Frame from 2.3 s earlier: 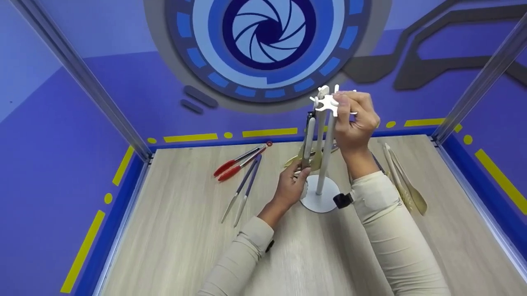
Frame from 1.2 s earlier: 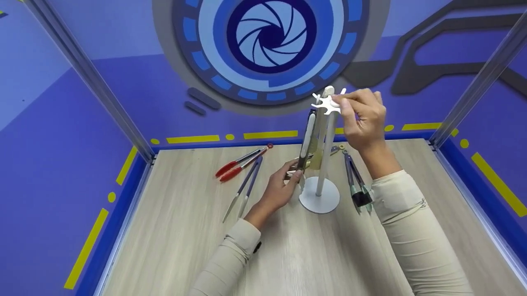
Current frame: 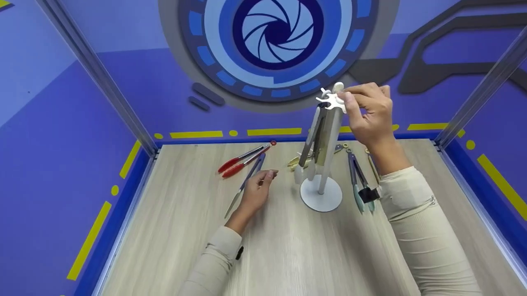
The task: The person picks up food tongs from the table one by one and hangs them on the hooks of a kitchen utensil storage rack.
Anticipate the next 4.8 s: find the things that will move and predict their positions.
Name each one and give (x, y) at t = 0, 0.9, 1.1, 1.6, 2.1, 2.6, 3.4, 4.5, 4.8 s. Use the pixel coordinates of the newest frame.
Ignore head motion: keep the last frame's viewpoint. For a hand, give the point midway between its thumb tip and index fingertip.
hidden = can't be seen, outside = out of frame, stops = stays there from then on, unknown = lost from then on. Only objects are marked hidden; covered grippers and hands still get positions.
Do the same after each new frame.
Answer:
blue tongs with grey tips: (248, 181) (248, 181) (248, 181) (251, 179) (252, 178) (252, 177) (254, 178) (262, 163) (265, 158)
left hand: (278, 176) (262, 180) (254, 181) (256, 188) (252, 186) (252, 186) (252, 187) (264, 179) (268, 176)

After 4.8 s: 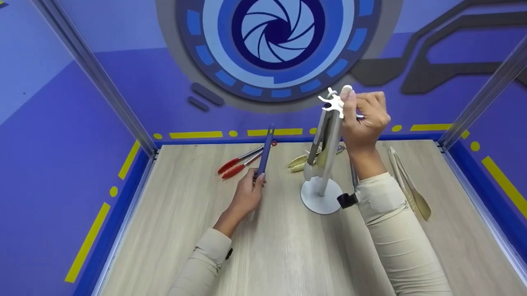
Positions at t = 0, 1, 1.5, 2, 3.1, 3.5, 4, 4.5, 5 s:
blue tongs with grey tips: (263, 161) (274, 149) (295, 140) (301, 126) (310, 124) stops
left hand: (267, 178) (280, 166) (297, 155) (302, 146) (311, 143) stops

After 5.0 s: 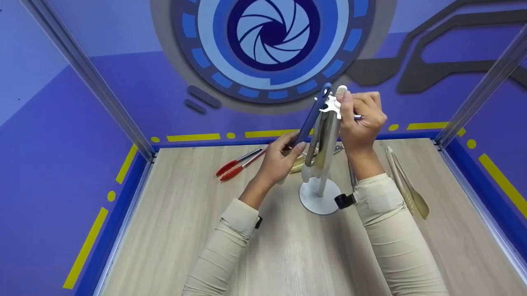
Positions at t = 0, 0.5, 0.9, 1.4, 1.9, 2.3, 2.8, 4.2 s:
left hand: (306, 142) (313, 148) (316, 146) (313, 149) (308, 151) (305, 155) (296, 162) (256, 173)

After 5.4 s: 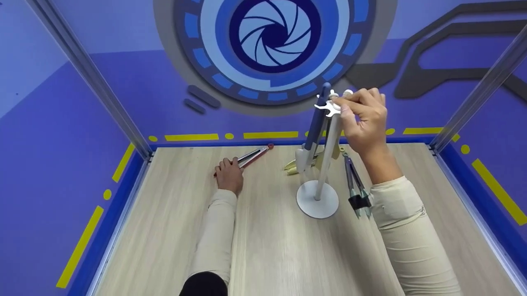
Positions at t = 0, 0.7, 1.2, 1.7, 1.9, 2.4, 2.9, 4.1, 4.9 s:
red and steel tongs: (243, 162) (245, 159) (251, 161) (256, 165) (256, 165) (259, 160) (273, 151) (288, 140) (296, 142)
left hand: (243, 167) (243, 168) (249, 175) (258, 181) (259, 181) (263, 174) (276, 166) (287, 157) (296, 160)

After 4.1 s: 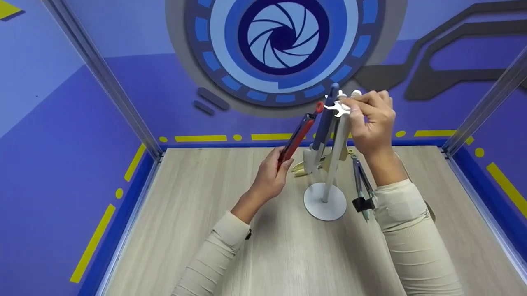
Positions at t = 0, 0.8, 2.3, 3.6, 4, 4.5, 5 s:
red and steel tongs: (295, 141) (302, 144) (322, 147) (326, 152) (327, 155) (329, 161) (329, 161)
left hand: (295, 159) (303, 162) (330, 165) (321, 173) (319, 174) (282, 187) (247, 198)
right hand: (351, 106) (349, 105) (348, 108) (351, 108) (359, 104) (396, 126) (407, 157)

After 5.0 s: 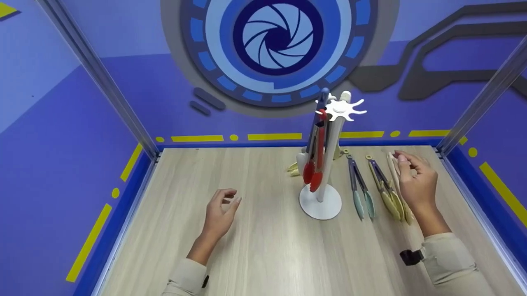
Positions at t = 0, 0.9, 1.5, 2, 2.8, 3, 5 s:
left hand: (243, 197) (337, 125) (345, 123) (347, 121) (347, 120) (347, 120) (350, 123)
right hand: (400, 156) (391, 166) (383, 170) (363, 173) (330, 173) (329, 172) unknown

